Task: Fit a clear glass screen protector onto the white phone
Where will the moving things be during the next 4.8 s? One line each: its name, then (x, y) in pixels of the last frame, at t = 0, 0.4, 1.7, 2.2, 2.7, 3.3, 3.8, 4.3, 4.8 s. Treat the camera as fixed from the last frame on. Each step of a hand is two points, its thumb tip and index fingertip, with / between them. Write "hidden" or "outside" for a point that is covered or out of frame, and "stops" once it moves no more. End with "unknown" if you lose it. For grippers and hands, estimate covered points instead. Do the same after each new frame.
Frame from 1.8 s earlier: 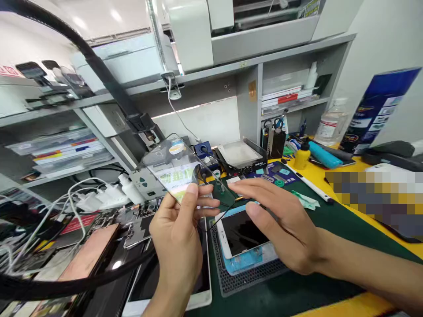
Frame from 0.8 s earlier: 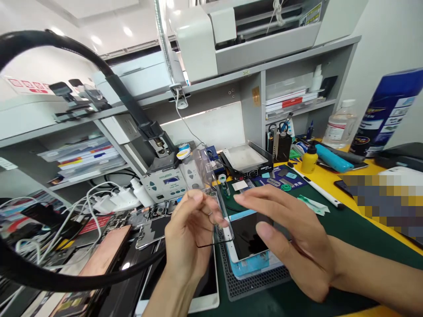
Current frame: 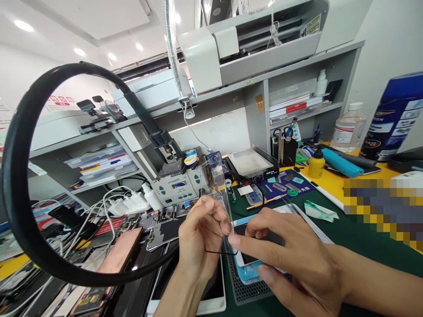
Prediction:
clear glass screen protector with black border: (217, 204) (218, 204) (242, 228) (247, 221) (233, 218) (235, 221) (235, 218) (237, 214) (237, 211)
left hand: (213, 201)/(213, 212) (214, 201)/(215, 212) (236, 219)/(233, 233) (242, 213)/(237, 227) (214, 194)/(216, 198) (213, 194)/(214, 202) (213, 193)/(214, 201) (224, 197)/(224, 205) (225, 198)/(225, 206)
right hand: (269, 269)/(237, 244) (269, 256)/(238, 231) (258, 213)/(251, 184) (274, 168)/(257, 168) (241, 220)/(243, 222) (240, 221)/(242, 226) (241, 222)/(240, 222) (243, 215)/(244, 215) (243, 212)/(245, 213)

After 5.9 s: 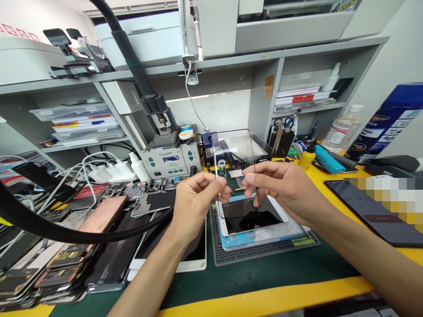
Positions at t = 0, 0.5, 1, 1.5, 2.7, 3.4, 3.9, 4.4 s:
clear glass screen protector with black border: (235, 176) (237, 176) (237, 175) (238, 173) (242, 193) (241, 186) stops
left hand: (227, 179)/(224, 190) (227, 179)/(225, 189) (227, 179)/(227, 187) (233, 186)/(232, 195) (232, 181)/(235, 191) (234, 186)/(235, 194) stops
right hand: (245, 178)/(244, 179) (246, 178)/(245, 178) (247, 176)/(245, 178) (249, 178)/(246, 178) (261, 180)/(252, 188) (249, 186)/(250, 196) stops

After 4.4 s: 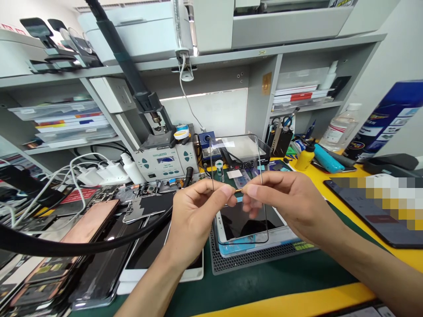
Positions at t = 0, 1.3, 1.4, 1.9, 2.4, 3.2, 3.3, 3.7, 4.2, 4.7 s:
clear glass screen protector with black border: (238, 187) (241, 197) (241, 197) (242, 197) (239, 194) (240, 194) (240, 195) (240, 194) (245, 199) (247, 197)
left hand: (229, 188)/(232, 199) (229, 188)/(232, 198) (230, 187)/(232, 198) (230, 186)/(232, 197) (236, 192)/(235, 201) (236, 193)/(234, 203) (237, 194)/(234, 203) (237, 194)/(234, 204) (242, 197)/(239, 208) (232, 190)/(234, 199)
right hand: (246, 188)/(247, 202) (241, 194)/(241, 203) (242, 196)/(243, 203) (242, 195)/(243, 204) (243, 186)/(245, 196) stops

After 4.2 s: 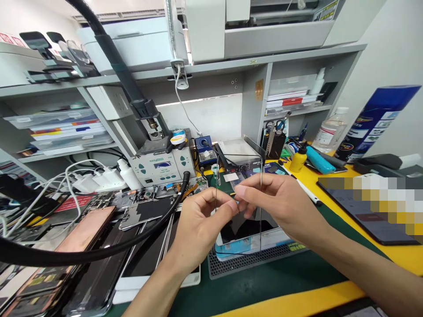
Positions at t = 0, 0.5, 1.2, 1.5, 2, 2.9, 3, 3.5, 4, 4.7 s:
left hand: (235, 201)/(233, 211) (226, 193)/(228, 202) (226, 194)/(228, 205) (226, 192)/(228, 204) (244, 201)/(240, 211) (243, 203)/(240, 216) (243, 204)/(240, 216) (244, 203)/(241, 214) (237, 197)/(231, 188) (221, 188)/(223, 200)
right hand: (236, 191)/(237, 198) (236, 189)/(238, 199) (237, 192)/(240, 203) (237, 191)/(238, 201) (237, 186)/(237, 195) (236, 192)/(237, 199) (235, 193)/(236, 198) (236, 190)/(238, 197) (244, 180)/(241, 188) (244, 179)/(244, 189)

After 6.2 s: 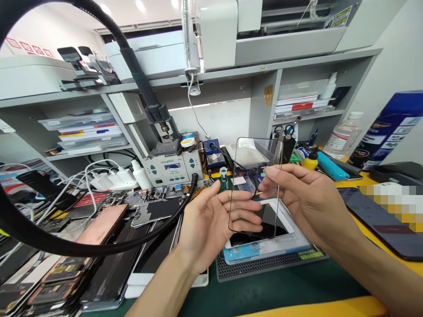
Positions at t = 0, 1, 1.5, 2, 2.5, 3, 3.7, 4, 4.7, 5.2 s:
clear glass screen protector with black border: (255, 188) (253, 172) (250, 173) (246, 173) (245, 169) (245, 170) (243, 168) (247, 167) stops
left hand: (219, 181)/(252, 197) (226, 185)/(254, 195) (239, 196)/(223, 181) (239, 197)/(218, 177) (239, 197)/(212, 175) (238, 201)/(211, 177) (239, 201)/(214, 175) (239, 201)/(218, 177) (239, 200)/(218, 175) (237, 199)/(215, 174)
right hand: (268, 168)/(267, 175) (272, 165)/(265, 158) (269, 173)/(270, 189) (262, 178)/(268, 193) (251, 189)/(258, 200) (263, 178)/(267, 194) (263, 181)/(259, 191) (257, 188)/(257, 201) (261, 186)/(259, 197) (254, 196)/(250, 202)

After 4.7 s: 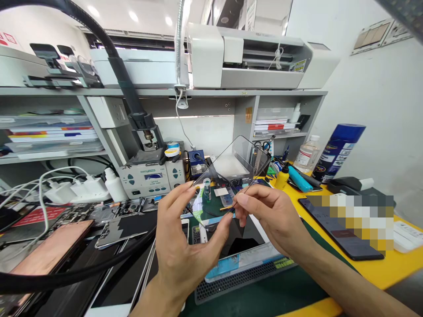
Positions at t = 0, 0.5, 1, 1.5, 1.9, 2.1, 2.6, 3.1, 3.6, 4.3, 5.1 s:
clear glass screen protector with black border: (227, 181) (229, 182) (232, 188) (230, 184) (228, 187) (225, 186) (222, 187) (224, 186) (222, 197) (218, 210) (221, 220)
left hand: (219, 213)/(200, 188) (218, 212)/(197, 186) (221, 210)/(205, 193) (221, 216)/(199, 187) (226, 220)/(193, 184) (213, 222)/(193, 189) (212, 222)/(198, 193) (211, 221)/(199, 196) (213, 221)/(203, 196) (219, 227)/(206, 189) (218, 223)/(204, 185)
right hand: (239, 198)/(238, 209) (233, 208)/(229, 214) (233, 208)/(232, 218) (240, 194)/(236, 204) (237, 196)/(235, 203) (237, 198)/(234, 204) (235, 201)/(233, 206) (238, 197)/(237, 203) (224, 217)/(226, 226) (217, 232)/(228, 243) (219, 232)/(229, 243)

